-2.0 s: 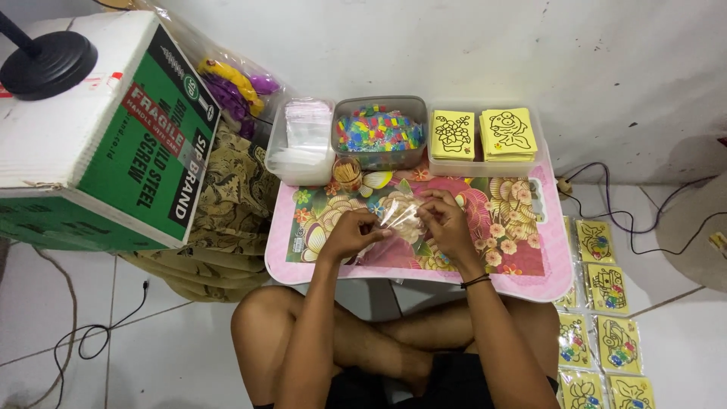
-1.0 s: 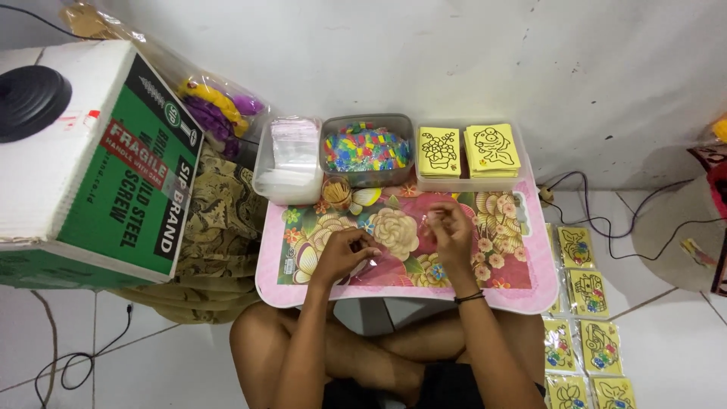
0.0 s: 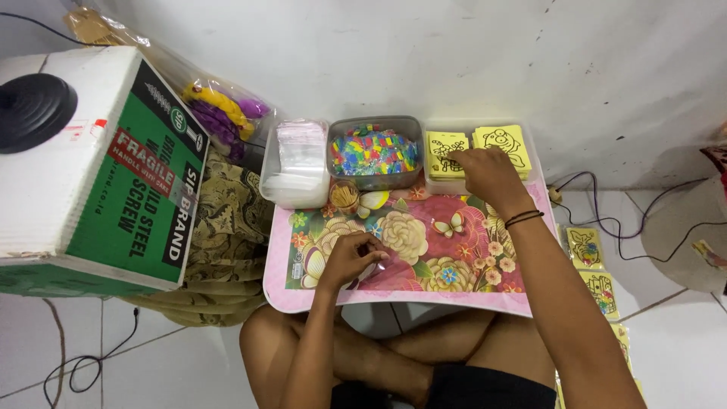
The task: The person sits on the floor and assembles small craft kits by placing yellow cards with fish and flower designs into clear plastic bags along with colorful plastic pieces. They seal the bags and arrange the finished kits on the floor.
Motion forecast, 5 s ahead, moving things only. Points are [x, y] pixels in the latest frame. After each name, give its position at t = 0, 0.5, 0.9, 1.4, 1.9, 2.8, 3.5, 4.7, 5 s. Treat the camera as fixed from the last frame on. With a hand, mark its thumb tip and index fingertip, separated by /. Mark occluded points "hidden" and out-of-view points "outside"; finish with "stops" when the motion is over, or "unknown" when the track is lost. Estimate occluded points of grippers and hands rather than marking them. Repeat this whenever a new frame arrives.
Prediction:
clear plastic bag: [386, 267] [384, 265] [384, 265] [383, 264] [382, 265] [391, 239] [396, 236] [406, 234] [412, 237]
yellow card with flower design: [448, 153] [461, 151] [455, 201] [456, 216] [448, 215] [444, 224] [437, 226] [423, 230] [404, 237]
left hand: [387, 260]/[382, 254] [388, 260]/[382, 254] [385, 259]/[378, 254] [385, 259]/[379, 253] [386, 261]/[379, 253] [379, 241]/[388, 232] [387, 252]/[405, 244] [397, 246]/[390, 224] [400, 248]/[391, 227]
right hand: [470, 165]/[453, 157] [482, 155]/[462, 152] [486, 229]/[477, 200] [472, 231]/[471, 216] [469, 220]/[465, 217] [464, 226]/[456, 219] [476, 223]/[465, 209] [455, 228]/[460, 219] [448, 235]/[450, 222]

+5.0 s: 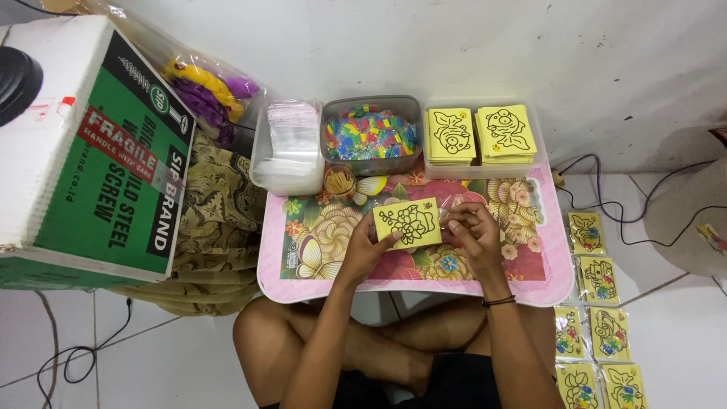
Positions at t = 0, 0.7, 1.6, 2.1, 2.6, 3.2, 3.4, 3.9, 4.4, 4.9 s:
clear plastic bag: [416, 224] [418, 226] [412, 226] [404, 224] [401, 226] [406, 230] stops
yellow card with flower design: [407, 224] [405, 227] [398, 227] [395, 226] [393, 226] [396, 230] stops
small packet of colorful pieces: hidden hidden hidden hidden hidden [397, 119] [437, 133] [465, 223] [437, 224] [412, 235]
left hand: [403, 235]/[394, 213] [391, 225]/[397, 216] [381, 226]/[387, 216] stops
right hand: [453, 221]/[455, 209] [456, 219]/[462, 207] [468, 216]/[476, 200] [451, 161]/[451, 157] [387, 127]/[372, 109] [400, 118]/[391, 114] [444, 137]/[445, 128] [489, 226]/[492, 214] [459, 225]/[460, 213] [437, 232]/[445, 216]

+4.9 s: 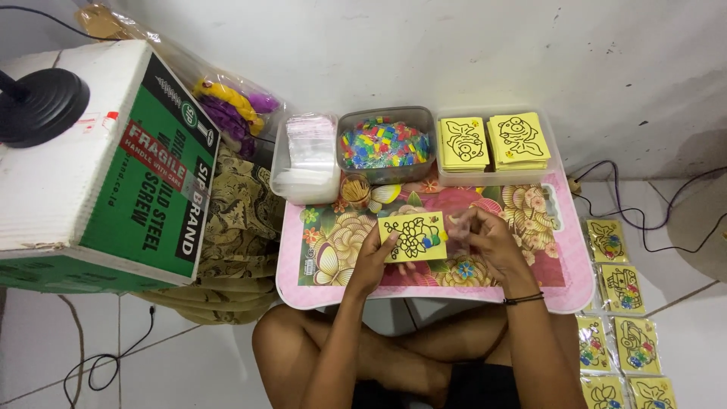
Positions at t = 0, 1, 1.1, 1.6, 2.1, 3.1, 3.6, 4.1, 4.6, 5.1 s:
clear plastic bag: [425, 235] [429, 246] [432, 245] [433, 245] [434, 244] [421, 230] [411, 228] [407, 238] [403, 236] [415, 228]
small packet of colorful pieces: [426, 240] [415, 237] [414, 234] [410, 232] [410, 230] [396, 219] [391, 218] [378, 222] [376, 220] [391, 219]
wooden toothpick: hidden hidden hidden hidden hidden hidden hidden hidden [356, 193] [475, 192]
left hand: [395, 234]/[402, 226] [404, 240]/[407, 238] [411, 245]/[413, 242] [405, 238]/[414, 241] [402, 237]/[411, 247] [389, 226]/[405, 224] [386, 227]/[397, 216] [384, 230]/[389, 212] [383, 228]/[394, 213] [386, 226]/[399, 218]
right hand: [451, 236]/[458, 221] [429, 239]/[431, 232] [429, 236]/[433, 229] [431, 235]/[431, 228] [432, 226]/[435, 224] [464, 204]/[458, 204] [415, 186]/[414, 183] [366, 205]/[360, 193] [363, 197]/[363, 193] [475, 188]/[480, 182]

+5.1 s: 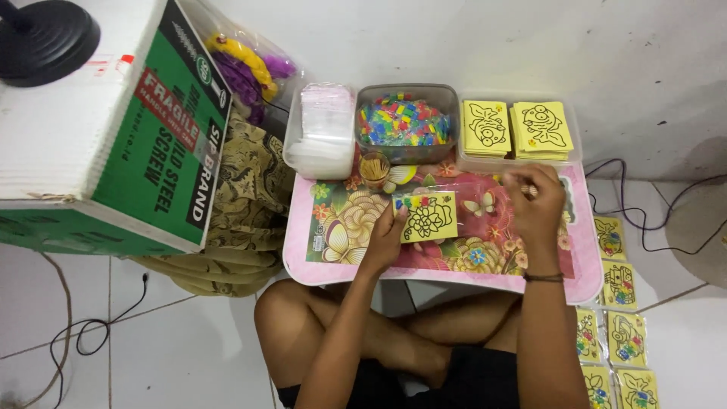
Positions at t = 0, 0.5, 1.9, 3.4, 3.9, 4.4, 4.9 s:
small packet of colorful pieces: [412, 203] [413, 203] [401, 196] [411, 202] [411, 202] [408, 201] [424, 224]
wooden toothpick: [500, 182] [501, 217] [503, 191] hidden hidden hidden hidden
left hand: [407, 210]/[421, 202] [405, 210]/[417, 203] [387, 203]/[396, 199] [397, 206]/[407, 199] [425, 222]/[413, 207] [423, 220]/[411, 206] [421, 217]/[408, 204]
right hand: [501, 178]/[507, 172] [515, 217]/[514, 213] [519, 190]/[517, 193] [450, 226]/[453, 216] [459, 215]/[456, 210] [470, 209]/[454, 217] [497, 198]/[448, 217]

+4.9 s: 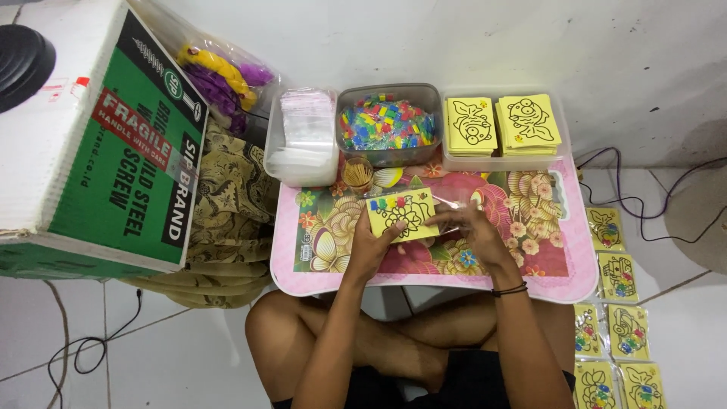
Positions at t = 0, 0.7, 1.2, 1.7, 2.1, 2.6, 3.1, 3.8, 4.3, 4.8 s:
clear plastic bag: [412, 215] [442, 239] [427, 251] [429, 246] [432, 244] [431, 237] [429, 233] [547, 228] [658, 258] [576, 270]
yellow card with flower design: [403, 216] [443, 241] [427, 251] [429, 248] [432, 245] [431, 237] [429, 233] [550, 228] [658, 258] [576, 270]
small packet of colorful pieces: [405, 228] [429, 261] [411, 264] [416, 261] [418, 257] [417, 253] [414, 246] [527, 242] [633, 262] hidden
left hand: [402, 222]/[389, 209] [405, 226]/[405, 207] [406, 228]/[388, 193] [405, 225]/[407, 214] [407, 223]/[409, 220] [405, 225]/[406, 219] [406, 228]/[407, 209] [401, 225]/[404, 213] [396, 231]/[400, 222] [395, 230]/[399, 222]
right hand: [478, 198]/[431, 219] [464, 211]/[496, 183] [443, 230]/[441, 219] [447, 221]/[444, 221] [452, 219]/[447, 223] [455, 218]/[456, 200] [449, 223]/[469, 188] [574, 223]/[575, 210] [666, 266]/[679, 246] [580, 277]/[585, 262]

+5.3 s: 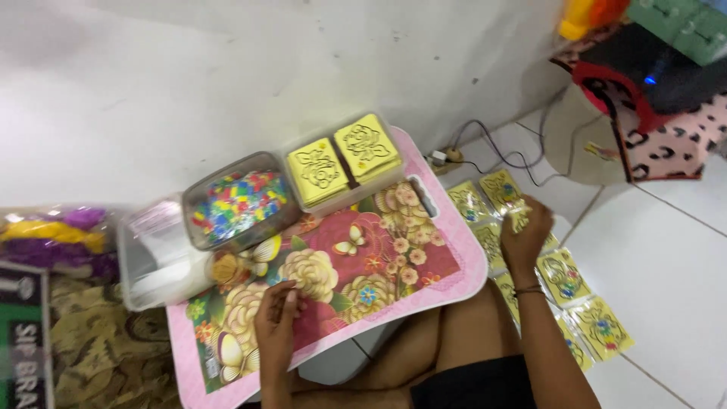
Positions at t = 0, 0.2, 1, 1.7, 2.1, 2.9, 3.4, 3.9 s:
clear plastic bag: hidden hidden [151, 256] [150, 282] [289, 300] [315, 297] [322, 300] [319, 306]
left hand: [294, 295]/[296, 283] [295, 297]/[297, 285] [276, 312]/[281, 297] [272, 298]/[285, 286] [266, 299]/[279, 281] [299, 306]/[304, 296] [307, 307]/[302, 303] [311, 311]/[307, 306]
right hand: [509, 218]/[522, 198] [491, 190]/[505, 161] [174, 260]/[155, 250] [189, 268]/[191, 273] [332, 325]/[329, 329] [328, 285]/[330, 246] [338, 282]/[351, 261] [325, 300]/[325, 293]

